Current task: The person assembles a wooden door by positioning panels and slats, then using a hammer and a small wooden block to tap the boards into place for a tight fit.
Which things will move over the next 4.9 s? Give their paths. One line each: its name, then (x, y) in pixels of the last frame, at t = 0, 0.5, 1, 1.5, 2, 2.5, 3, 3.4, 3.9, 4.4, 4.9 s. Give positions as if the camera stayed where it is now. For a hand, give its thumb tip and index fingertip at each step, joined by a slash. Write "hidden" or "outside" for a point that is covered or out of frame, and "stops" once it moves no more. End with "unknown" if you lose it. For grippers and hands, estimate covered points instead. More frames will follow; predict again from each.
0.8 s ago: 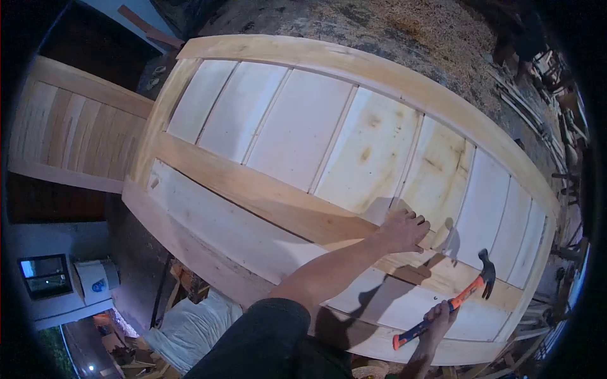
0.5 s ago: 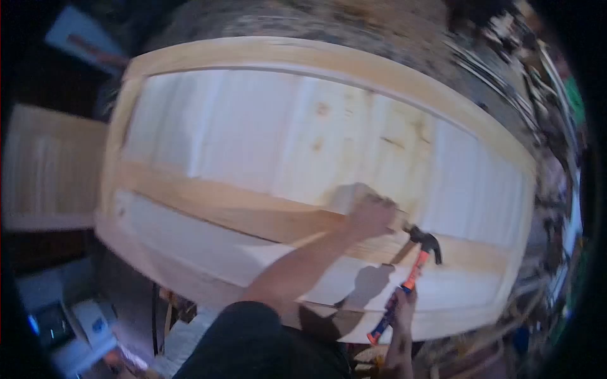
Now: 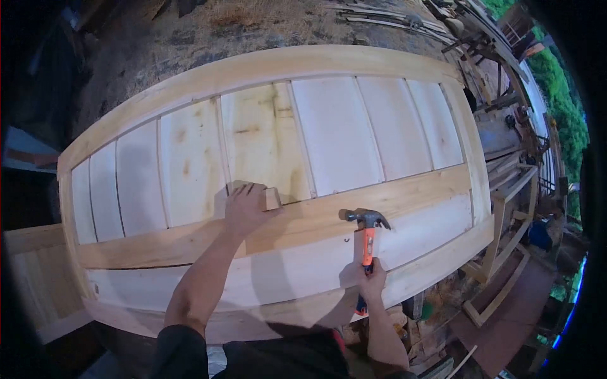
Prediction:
claw hammer with orange and blue handle: (367, 252) (423, 218) (397, 220) (418, 239) (436, 232) (450, 213) (494, 189) (488, 180) (496, 179) (480, 181) (494, 186)
small wooden block: (270, 199) (355, 183) (357, 184) (351, 178) (418, 166) (373, 164) (461, 159) stops
left hand: (282, 211)/(264, 188) (363, 199)/(345, 177) (362, 196)/(346, 176) (360, 190)/(344, 168) (425, 179)/(412, 161) (384, 175)/(368, 154) (464, 168)/(455, 152) (461, 168)/(451, 152) stops
right hand: (361, 265)/(366, 264) (409, 240)/(416, 230) (391, 238)/(397, 229) (412, 254)/(415, 250) (431, 246)/(432, 241) (443, 221)/(446, 219) (489, 195)/(490, 193) (484, 186)/(485, 184) (490, 186)/(491, 188) (480, 191)/(478, 187) (488, 190)/(489, 189)

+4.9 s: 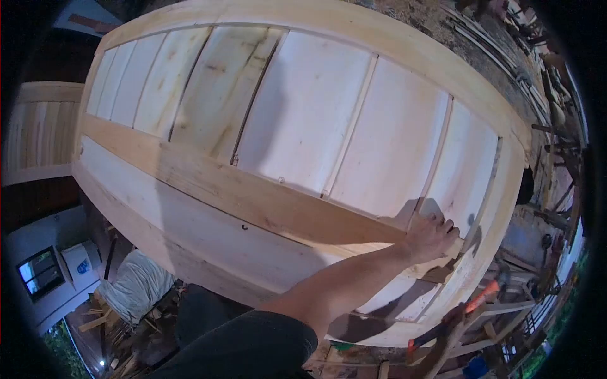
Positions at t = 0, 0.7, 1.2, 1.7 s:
claw hammer with orange and blue handle: (469, 307) (452, 295) (448, 296) (457, 297)
right hand: (459, 306)/(462, 305) (435, 304)/(444, 297) (433, 305)/(439, 299) (447, 303)/(453, 296)

